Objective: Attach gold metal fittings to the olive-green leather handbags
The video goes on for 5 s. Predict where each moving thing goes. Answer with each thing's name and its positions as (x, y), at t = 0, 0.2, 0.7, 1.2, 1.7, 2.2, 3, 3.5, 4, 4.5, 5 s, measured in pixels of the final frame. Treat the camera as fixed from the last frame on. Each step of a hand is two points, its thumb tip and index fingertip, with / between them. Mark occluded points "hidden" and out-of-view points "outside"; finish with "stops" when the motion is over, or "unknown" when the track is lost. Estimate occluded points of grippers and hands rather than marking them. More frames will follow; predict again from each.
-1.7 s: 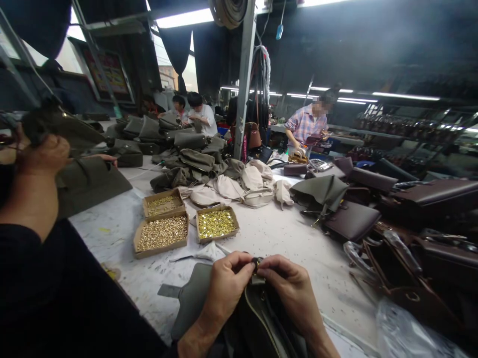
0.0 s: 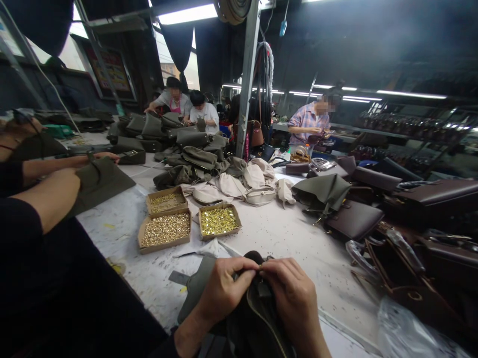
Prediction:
olive-green leather handbag: (245, 316) (243, 315) (253, 330) (264, 334) (244, 335) (248, 342) (246, 340) (245, 340) (244, 342) (245, 342) (250, 337)
left hand: (253, 270)/(260, 272) (247, 267)/(260, 247) (275, 283)/(283, 274) (285, 274)/(289, 269) (260, 255)/(259, 262) (263, 260)/(263, 266) (262, 261)/(264, 267) (259, 261)/(260, 268) (257, 258)/(259, 265) (258, 260)/(261, 261) (258, 268)/(260, 259)
right hand: (269, 272)/(261, 273) (262, 295)/(258, 307) (262, 327)/(266, 339) (263, 316)/(264, 323) (269, 287)/(261, 293) (270, 279)/(262, 283) (268, 277)/(262, 279) (263, 271)/(259, 275) (261, 271)/(265, 259) (264, 267)/(263, 263) (261, 265)/(256, 260)

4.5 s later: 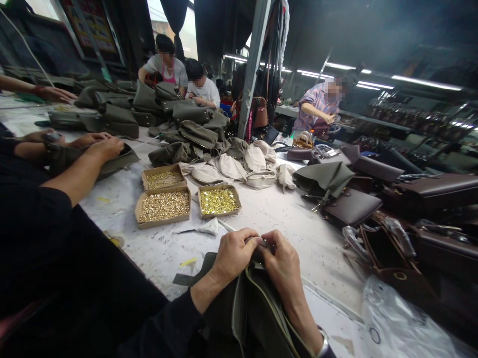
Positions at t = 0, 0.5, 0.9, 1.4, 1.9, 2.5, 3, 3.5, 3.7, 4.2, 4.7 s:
olive-green leather handbag: (243, 311) (248, 307) (251, 307) (249, 302) (250, 309) (245, 297) (244, 292) (243, 293) (245, 292) stops
left hand: (258, 240)/(261, 241) (258, 247)/(259, 239) (257, 246)/(259, 238) (257, 246)/(260, 239) (256, 243)/(262, 236) (253, 247)/(259, 236) (253, 248)/(260, 237) (252, 245)/(257, 234) (252, 245)/(258, 236) (255, 242)/(259, 235) (254, 242)/(256, 236)

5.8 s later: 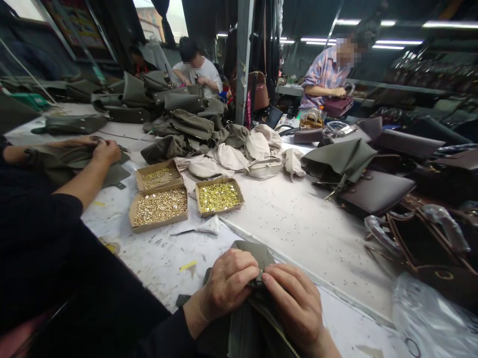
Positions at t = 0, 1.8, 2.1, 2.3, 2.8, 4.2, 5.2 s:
olive-green leather handbag: (243, 320) (200, 289) (182, 285) (174, 284) (193, 277) outside outside
left hand: (251, 281)/(261, 277) (249, 279)/(256, 266) (197, 248)/(204, 232) (152, 216)/(166, 201) (140, 207)/(135, 212) outside (250, 353)/(260, 349)
right hand: (273, 293)/(261, 279) (200, 212)/(198, 211) (177, 211)/(178, 216) (177, 213)/(179, 218) (175, 209)/(174, 214) (273, 318)/(267, 327) (270, 332)/(253, 336)

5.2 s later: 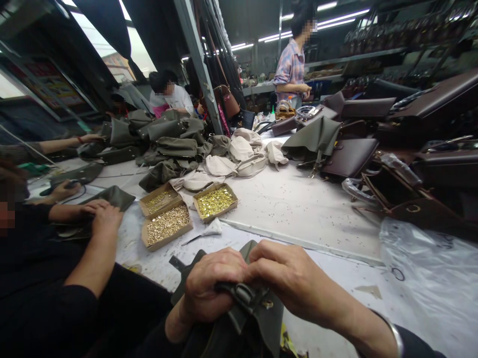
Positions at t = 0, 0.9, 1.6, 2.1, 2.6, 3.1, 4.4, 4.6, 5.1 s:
olive-green leather handbag: (240, 324) (236, 304) (235, 295) (235, 296) (233, 296) (233, 297) (230, 298) (229, 297) (221, 295)
left hand: (244, 294)/(246, 285) (238, 259)/(237, 253) (238, 255)/(237, 248) (236, 253)/(234, 246) (236, 255)/(235, 247) (236, 254)/(234, 247) (236, 254)/(232, 245) (236, 253)/(232, 244) (228, 236)/(228, 223)
right hand: (254, 276)/(245, 284) (245, 256)/(243, 260) (241, 247)/(245, 254) (245, 249)/(242, 252) (241, 247)/(244, 252) (243, 249)/(243, 253) (242, 248)/(242, 256) (240, 248)/(244, 256) (250, 233)/(246, 235)

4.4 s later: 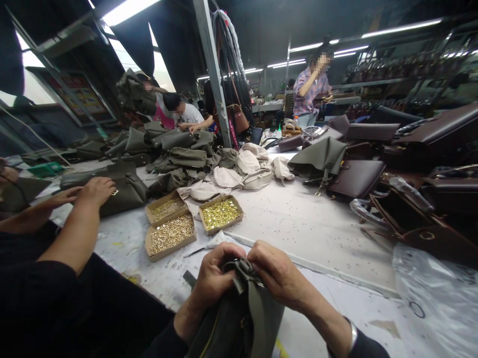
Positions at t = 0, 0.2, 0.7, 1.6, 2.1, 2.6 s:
olive-green leather handbag: (238, 320) (236, 319) (227, 316) (246, 254) (260, 294) (259, 288)
left hand: (245, 271)/(241, 261) (244, 270)/(240, 260) (237, 251)/(237, 237) (213, 241)/(211, 226) (257, 249)/(262, 246) (270, 245)/(270, 237)
right hand: (251, 265)/(251, 274) (249, 264)/(252, 274) (260, 250)/(255, 252) (281, 253)/(283, 240) (297, 244)/(289, 243) (299, 244)/(288, 240)

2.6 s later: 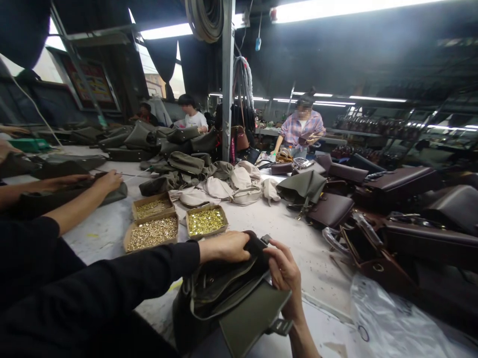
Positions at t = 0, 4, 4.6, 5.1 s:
olive-green leather handbag: (232, 296) (234, 276) (233, 303) (238, 307)
left hand: (248, 256)/(250, 250) (245, 266)/(242, 266) (247, 272)/(237, 283) (254, 271)/(252, 285)
right hand: (273, 258)/(265, 254) (158, 216)/(178, 218) (261, 261)/(261, 262) (260, 269)/(262, 270)

